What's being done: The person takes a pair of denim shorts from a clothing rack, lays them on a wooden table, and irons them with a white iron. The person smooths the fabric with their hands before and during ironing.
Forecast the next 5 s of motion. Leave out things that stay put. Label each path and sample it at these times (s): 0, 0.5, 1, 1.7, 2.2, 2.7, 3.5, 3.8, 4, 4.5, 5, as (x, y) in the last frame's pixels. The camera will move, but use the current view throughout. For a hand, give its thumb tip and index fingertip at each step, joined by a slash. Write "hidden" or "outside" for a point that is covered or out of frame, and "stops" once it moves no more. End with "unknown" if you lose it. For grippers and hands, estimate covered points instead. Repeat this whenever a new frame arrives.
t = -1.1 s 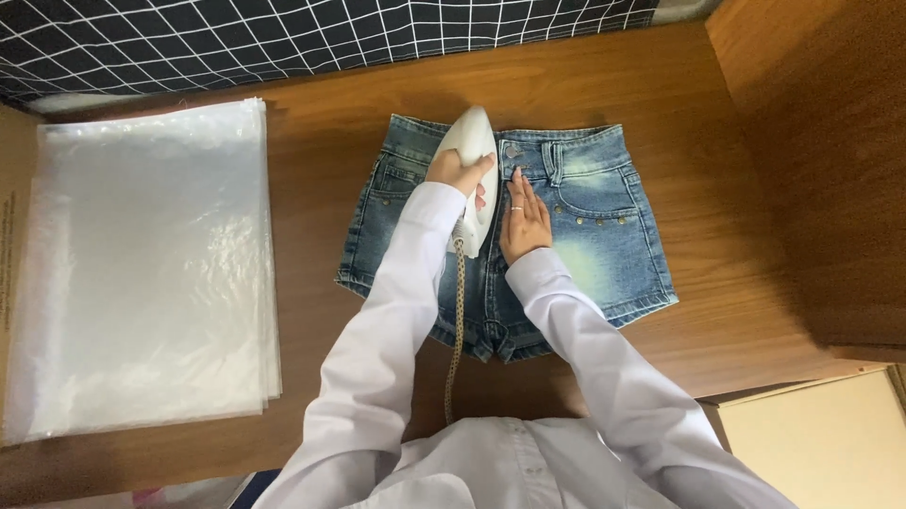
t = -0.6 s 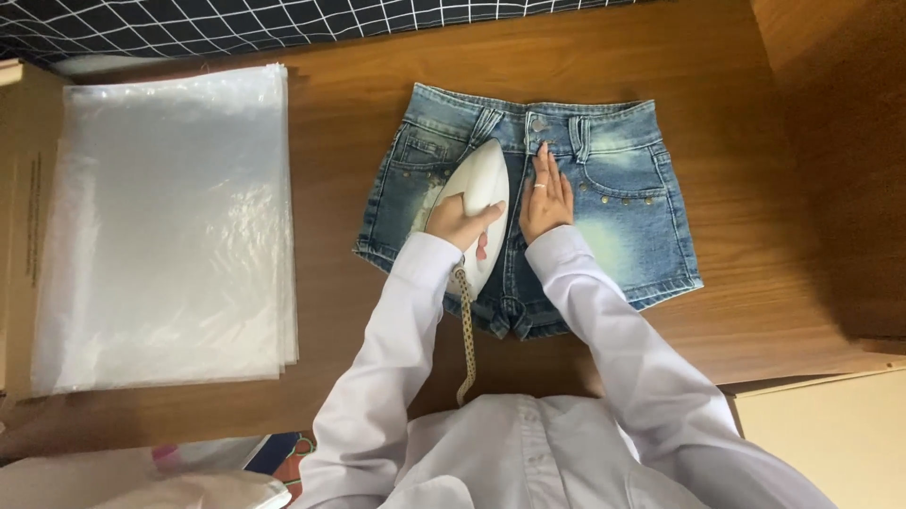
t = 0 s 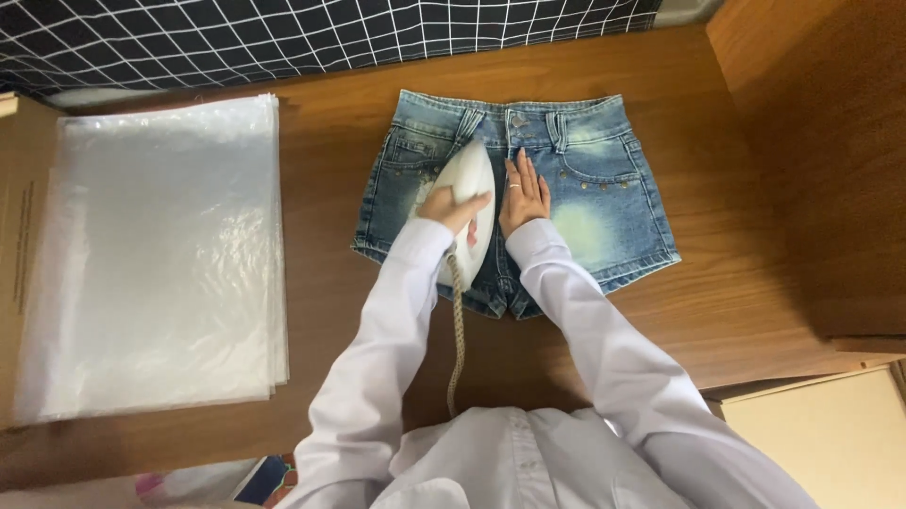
white iron: (466, 209) (470, 223) (467, 229) (459, 236) (440, 255) (461, 240) (386, 237) (351, 246) (341, 247) (381, 220) (336, 233)
left hand: (489, 198)/(479, 209) (496, 203)/(483, 222) (501, 211)/(484, 231) (489, 222)/(475, 233) (458, 253)/(445, 257) (491, 227)/(477, 236) (404, 213)/(396, 235) (360, 233)/(354, 245) (351, 227)/(345, 241) (394, 196)/(384, 209) (360, 213)/(348, 227)
right hand: (509, 192)/(508, 162) (510, 229)/(512, 202) (508, 232)/(510, 202) (506, 230)/(508, 199) (507, 227)/(508, 197) (495, 221)/(493, 189) (488, 226)/(473, 203) (490, 229)/(465, 212) stops

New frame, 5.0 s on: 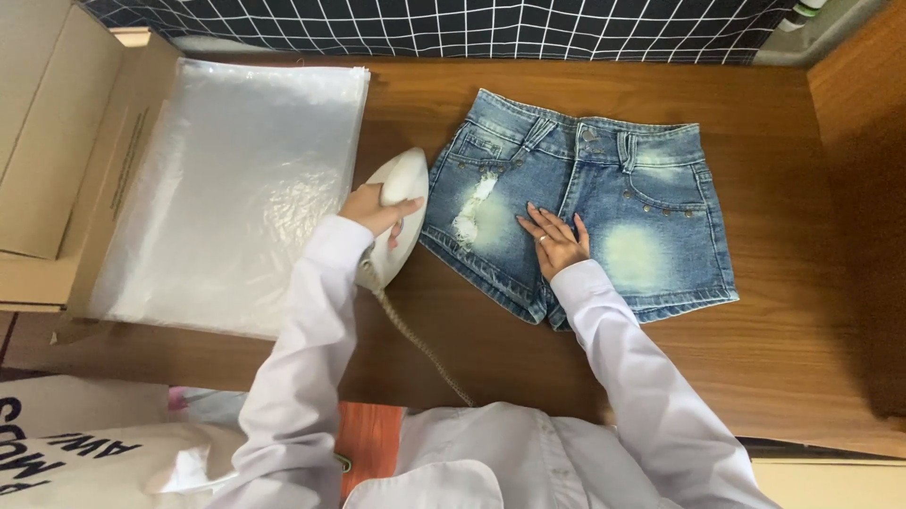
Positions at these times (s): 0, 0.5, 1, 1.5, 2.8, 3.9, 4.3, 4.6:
white iron: (392, 218) (419, 226) (400, 233) (465, 235) (803, 286) (832, 254) stops
blue denim shorts: (575, 209) (575, 209) (575, 209) (575, 209) (575, 209) (575, 209) (536, 204) (543, 199)
left hand: (418, 205)/(404, 214) (431, 223)/(421, 223) (408, 233)/(398, 233) (498, 243)/(476, 244) (545, 236)/(539, 185) (512, 210)/(510, 170) (576, 213)/(562, 180) (639, 185)/(600, 158)
right hand: (539, 239)/(520, 219) (538, 239)/(519, 219) (539, 236)/(520, 216) (507, 205)/(490, 210) (843, 307)/(818, 321) (812, 276)/(899, 301) (634, 215)/(672, 207) (622, 203)/(649, 181)

